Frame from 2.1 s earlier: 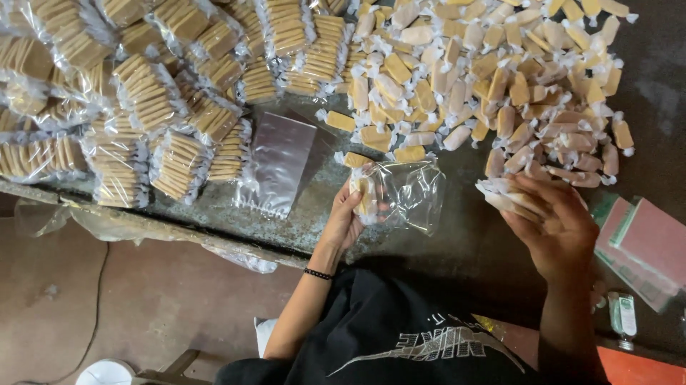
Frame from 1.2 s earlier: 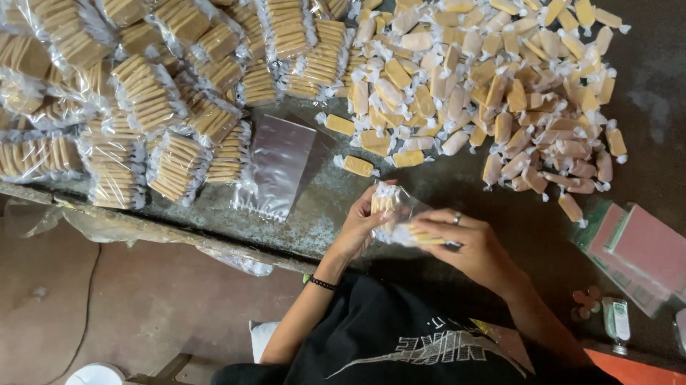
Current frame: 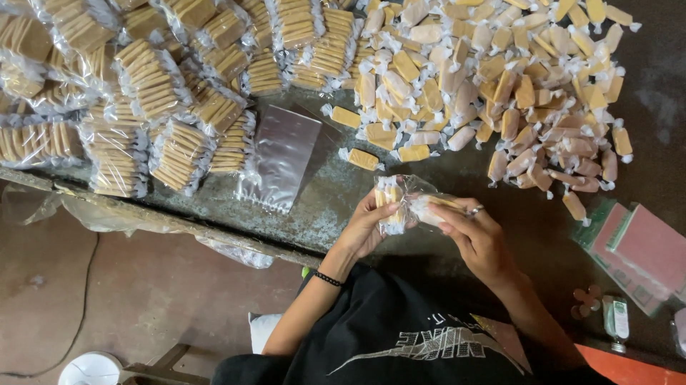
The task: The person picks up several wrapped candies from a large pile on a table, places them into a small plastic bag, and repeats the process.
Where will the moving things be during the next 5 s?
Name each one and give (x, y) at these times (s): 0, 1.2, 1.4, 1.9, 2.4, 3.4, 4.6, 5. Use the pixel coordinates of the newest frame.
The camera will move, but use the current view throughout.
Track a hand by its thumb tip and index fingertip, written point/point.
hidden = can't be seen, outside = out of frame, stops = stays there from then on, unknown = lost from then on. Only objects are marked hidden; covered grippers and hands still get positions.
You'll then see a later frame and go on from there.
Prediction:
small clear plastic bag: (403, 203) (414, 218) (422, 217) (422, 226) (424, 224) (284, 211) (293, 203) (298, 204)
bunch of wrapped yellow candies: (437, 210) (426, 228) (430, 220) (420, 241) (410, 223) hidden hidden hidden
bunch of wrapped yellow candies: hidden hidden hidden hidden hidden (408, 195) (403, 191) (358, 166)
left hand: (400, 203)/(402, 182) (413, 221)/(413, 191) (417, 224)/(417, 191) (417, 230)/(417, 186) (388, 229)/(408, 210) (268, 208)/(290, 175) (275, 208)/(299, 173) (275, 203)/(302, 175)
right hand: (444, 225)/(433, 206) (439, 241)/(424, 213) (446, 233)/(433, 203) (446, 237)/(428, 212) (465, 232)/(465, 218) (458, 188)/(457, 176) (399, 200)/(400, 177) (356, 178)/(359, 160)

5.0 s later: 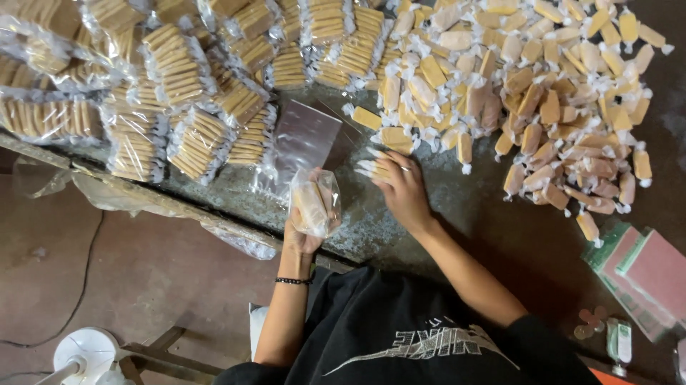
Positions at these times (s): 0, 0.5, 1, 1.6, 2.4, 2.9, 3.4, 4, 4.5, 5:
small clear plastic bag: (315, 203) (341, 200) (385, 228) (412, 234) (422, 249) (427, 245) (443, 235) (431, 221) (431, 207) (416, 225)
bunch of wrapped yellow candies: (377, 169) (395, 187) (424, 234) (437, 246) (449, 263) (445, 253) (464, 235) (449, 219) hidden hidden
left hand: (294, 200)/(320, 174) (317, 206)/(333, 169) (368, 234)/(376, 194) (397, 242)/(402, 203) (395, 251)/(425, 203) (392, 240)/(422, 198) (389, 237)/(416, 198) (383, 223)/(403, 181) (379, 199)/(403, 168) (428, 203)/(436, 205)
right hand: (374, 182)/(379, 163) (392, 198)/(400, 174) (439, 248)/(419, 217) (447, 273)/(424, 233) (478, 262)/(447, 229) (475, 250)/(455, 228) (500, 219)/(507, 216) (484, 222)/(480, 200) (476, 219)/(464, 211) (438, 231)/(431, 215)

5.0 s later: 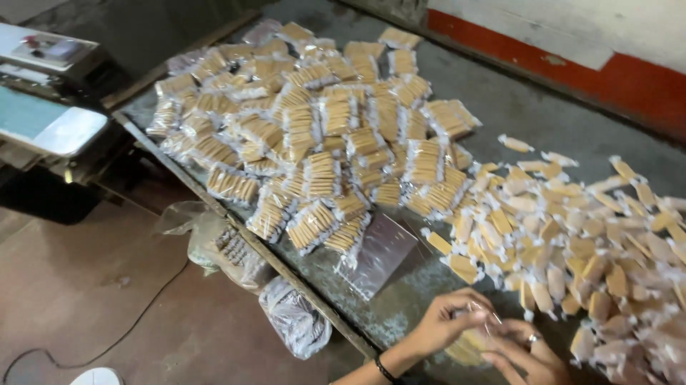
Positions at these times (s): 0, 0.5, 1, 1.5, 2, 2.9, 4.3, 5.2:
small clear plastic bag: (473, 340) (480, 343) (481, 347) (485, 350) (483, 335) (475, 316) (344, 40) hidden
left hand: (486, 317)/(493, 321) (488, 318)/(487, 317) (490, 324)/(491, 318) (490, 313)/(488, 314) (482, 304)/(482, 305) (463, 316)/(462, 304) (377, 62)/(360, 44) (408, 282)/(407, 276)
right hand: (492, 358)/(487, 337) (481, 352)/(497, 358) (491, 335)/(485, 326) (500, 338)/(526, 337) (525, 328)/(534, 308) (489, 341)/(500, 341) (532, 330)/(525, 325) (514, 312)/(524, 294)

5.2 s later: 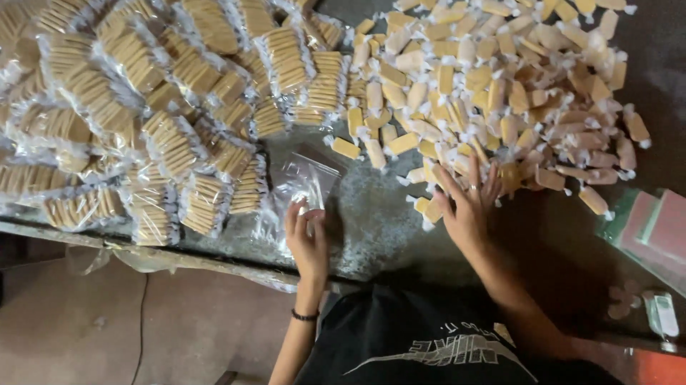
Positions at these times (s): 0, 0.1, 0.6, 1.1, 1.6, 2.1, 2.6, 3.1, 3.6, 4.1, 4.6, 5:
small clear plastic bag: (301, 192) (343, 205) (370, 223) (395, 239) (336, 233) (347, 225) (356, 225) (372, 189) (411, 178) (255, 174) (352, 191) (347, 184)
bunch of wrapped yellow candies: hidden hidden hidden hidden (488, 223) (437, 217) (461, 229) (439, 222) (437, 222) (459, 214) (452, 227) (422, 238)
left hand: (325, 217)/(322, 211) (370, 234)/(373, 231) (412, 235)/(421, 218) (342, 225)/(350, 212) (323, 217)/(322, 225) (321, 217)/(330, 225) (302, 218)/(338, 214) (379, 218)/(379, 203) (431, 209)/(434, 192) (277, 200)/(271, 192) (378, 216)/(377, 217) (378, 217)/(381, 206)
right hand: (434, 191)/(436, 170) (425, 221)/(421, 197) (465, 220)/(447, 219) (454, 230)/(459, 208) (477, 228)/(481, 211) (434, 232)/(432, 220) (458, 238)/(459, 223) (441, 232)/(446, 210) (436, 231)/(435, 214) (457, 222)/(461, 206) (453, 237)/(451, 218) (426, 247)/(421, 232)

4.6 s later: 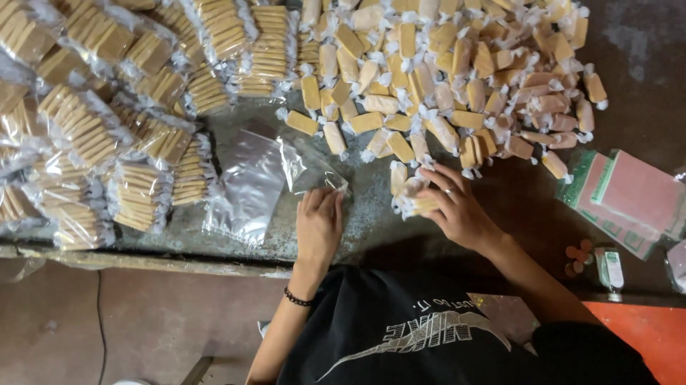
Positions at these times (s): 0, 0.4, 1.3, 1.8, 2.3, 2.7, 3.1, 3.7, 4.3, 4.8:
small clear plastic bag: (311, 169) (305, 160) (320, 176) (343, 170) (323, 197) (328, 198) (350, 195) (394, 206) (402, 202) (407, 203)
bunch of wrapped yellow candies: (419, 201) (389, 214) (386, 218) (413, 195) (411, 220) (393, 215) (384, 214) (383, 213) (395, 191) (391, 201)
left hand: (341, 195)/(340, 196) (341, 195)/(344, 183) (374, 217)/(379, 188) (363, 209)/(374, 185) (356, 220)/(364, 188) (372, 235)/(372, 188) (391, 243)/(403, 203) (377, 192)/(360, 168) (353, 198)/(378, 195) (381, 195)/(393, 203)
right hand: (420, 211)/(418, 191) (393, 222)/(388, 207) (384, 219)/(383, 201) (408, 205)/(413, 187) (429, 216)/(395, 207) (386, 222)/(390, 197) (401, 208)/(400, 183) (370, 226)/(386, 201) (399, 208)/(405, 183) (400, 206)/(403, 170)

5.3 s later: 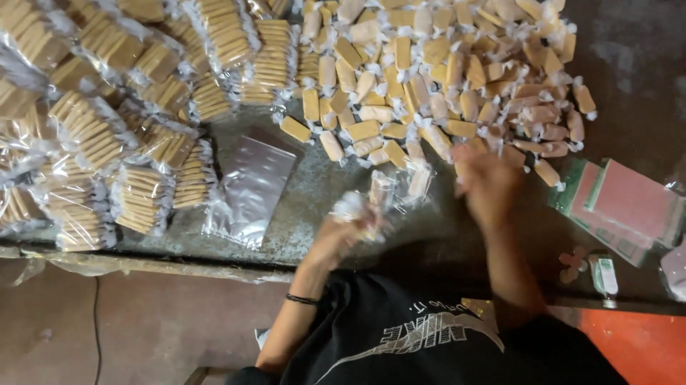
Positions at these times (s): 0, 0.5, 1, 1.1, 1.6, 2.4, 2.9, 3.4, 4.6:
small clear plastic bag: (381, 201) (284, 189) (286, 188) (286, 189) (285, 190) (301, 187) (353, 156) (360, 159) (392, 193)
bunch of wrapped yellow candies: (359, 216) (293, 210) (291, 210) (292, 209) (290, 211) (296, 198) (337, 172) (338, 176) (366, 190)
bunch of wrapped yellow candies: hidden (430, 182) (373, 204) (373, 219) (385, 181) (366, 188) (370, 198) (448, 140) (393, 197)
left hand: (373, 216)/(372, 203) (275, 203)/(291, 194) (276, 206)/(290, 195) (277, 207)/(290, 195) (276, 207)/(291, 194) (299, 198)/(301, 185) (342, 167)/(343, 161) (340, 167)/(345, 161) (378, 198)/(382, 190)
right hand: (460, 165)/(457, 157) (420, 196)/(429, 184) (369, 218)/(376, 188) (370, 227)/(371, 204) (391, 188)/(386, 176) (368, 201)/(363, 168) (368, 207)/(371, 181) (444, 155)/(458, 134) (412, 205)/(393, 184)

